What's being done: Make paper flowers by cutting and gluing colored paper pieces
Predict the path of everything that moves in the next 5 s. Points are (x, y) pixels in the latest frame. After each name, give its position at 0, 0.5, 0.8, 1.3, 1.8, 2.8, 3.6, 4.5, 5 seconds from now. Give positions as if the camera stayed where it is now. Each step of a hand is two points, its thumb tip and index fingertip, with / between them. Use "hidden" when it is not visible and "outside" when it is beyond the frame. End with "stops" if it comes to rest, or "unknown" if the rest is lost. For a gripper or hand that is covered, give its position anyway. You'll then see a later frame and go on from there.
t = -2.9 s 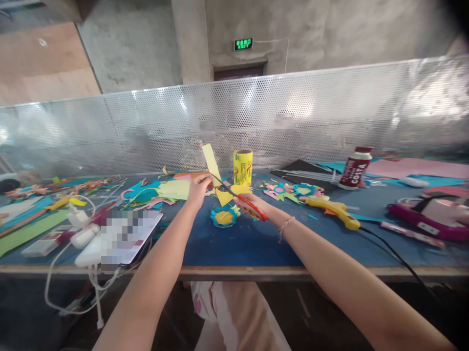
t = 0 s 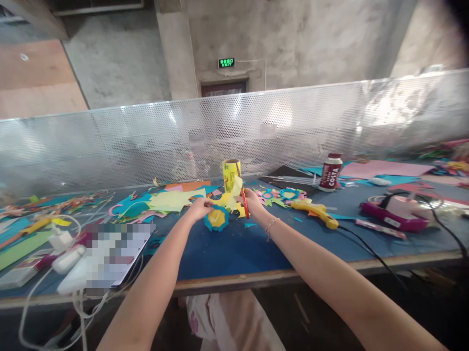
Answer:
red and yellow scissors: (243, 196) (247, 195) (242, 197) (240, 199) (239, 199) (241, 197) (240, 197) (234, 203) (232, 206)
pale yellow paper strips: (237, 187) (241, 184) (231, 189) (227, 195) (226, 195) (227, 194) (228, 193) (225, 206) (229, 213)
blue and yellow paper flower: (216, 218) (203, 187) (207, 194) (205, 192) (203, 193) hidden (204, 192) (207, 192) (208, 188)
left hand: (213, 209)/(215, 207) (200, 188)/(202, 184) (203, 188)/(200, 186) (201, 185)/(200, 185) (197, 185)/(199, 188) unknown
right hand: (235, 198)/(238, 195) (238, 196)/(241, 193) (233, 201)/(237, 198) (230, 205)/(235, 201) (236, 205)/(236, 199) (238, 204)/(236, 199) (236, 204)/(236, 198) (228, 212)/(229, 206) (227, 213)/(231, 208)

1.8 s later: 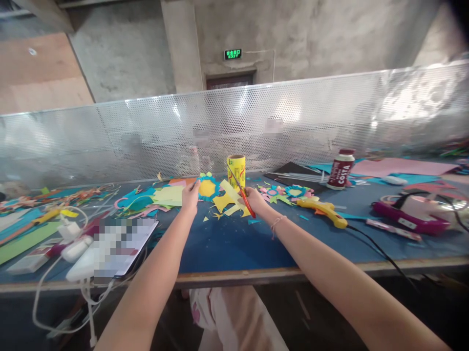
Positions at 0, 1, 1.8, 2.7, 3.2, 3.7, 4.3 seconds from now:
red and yellow scissors: (243, 195) (245, 193) (244, 193) (238, 199) (236, 202) stops
pale yellow paper strips: (230, 191) (231, 189) (231, 189) (228, 202) (233, 209) stops
right hand: (240, 201)/(240, 195) (241, 200)/(239, 195) (240, 200)/(240, 194) (232, 208)/(233, 202) (230, 209)/(234, 204) stops

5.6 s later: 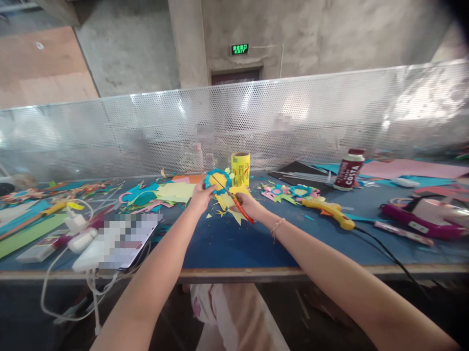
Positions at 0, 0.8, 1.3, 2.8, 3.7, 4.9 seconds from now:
red and yellow scissors: (237, 202) (235, 201) (236, 200) (238, 197) (238, 200) (246, 192)
blue and yellow paper flower: (218, 181) (221, 183) (220, 183) (216, 181) (218, 184) (216, 201)
left hand: (219, 185)/(214, 179) (221, 186)/(217, 180) (221, 186)/(218, 181) (219, 183)/(213, 177) (220, 184)/(215, 179) (222, 189)/(220, 189)
right hand: (230, 209)/(235, 204) (229, 209)/(234, 204) (230, 208)/(234, 203) (232, 205)/(233, 201) (230, 211)/(231, 204) (233, 195)/(241, 193)

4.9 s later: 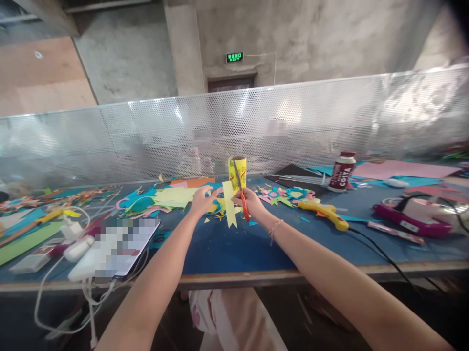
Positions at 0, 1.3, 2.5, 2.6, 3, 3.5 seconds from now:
red and yellow scissors: (243, 196) (244, 205) (245, 204) stops
pale yellow paper strips: (229, 204) (215, 199) (215, 199) (215, 199) (215, 201) (214, 204)
right hand: (230, 199)/(238, 197) (232, 206)/(243, 208) stops

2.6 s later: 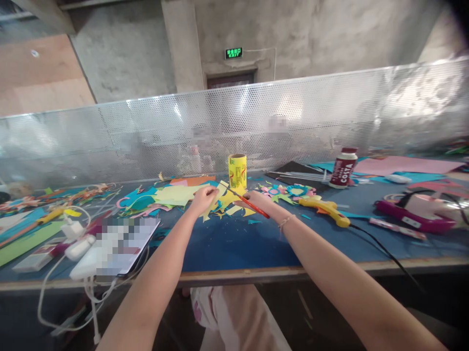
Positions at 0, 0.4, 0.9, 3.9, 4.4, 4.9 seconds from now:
pale yellow paper strips: (215, 197) (215, 199) (215, 201) (210, 203) (221, 204) (223, 215)
yellow hot glue gun: (326, 208) (326, 208) (326, 208) hidden (255, 189) (243, 199)
left hand: (219, 190)/(219, 194) (220, 191)/(221, 196) (220, 192)/(222, 196) (217, 193)/(217, 194) (222, 205)/(219, 210) (222, 218)/(216, 219)

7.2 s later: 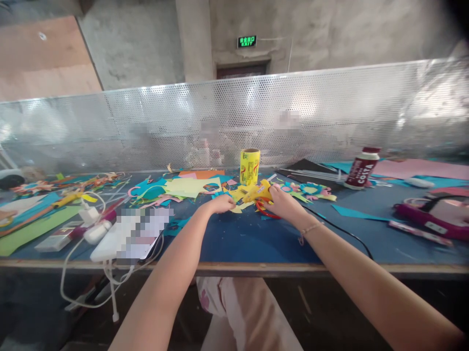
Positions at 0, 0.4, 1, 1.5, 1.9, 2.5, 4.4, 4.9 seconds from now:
pale yellow paper strips: (235, 207) (235, 207) (235, 205) (234, 203) (232, 204) (232, 202) (225, 197) (226, 198)
yellow hot glue gun: (257, 193) (257, 193) (258, 193) (258, 193) (257, 192) (257, 192) (334, 189) hidden
left hand: (233, 209)/(228, 209) (233, 208)/(228, 209) (232, 206)/(228, 209) (231, 205)/(228, 208) (231, 204)/(227, 206) (228, 203)/(225, 204) (226, 190)/(225, 188) (227, 190)/(226, 189)
right hand: (263, 201)/(267, 196) (263, 201)/(267, 196) (263, 201)/(267, 196) (262, 201)/(266, 196) (262, 201)/(266, 196) (262, 201)/(266, 197) (327, 194)/(327, 199) unknown

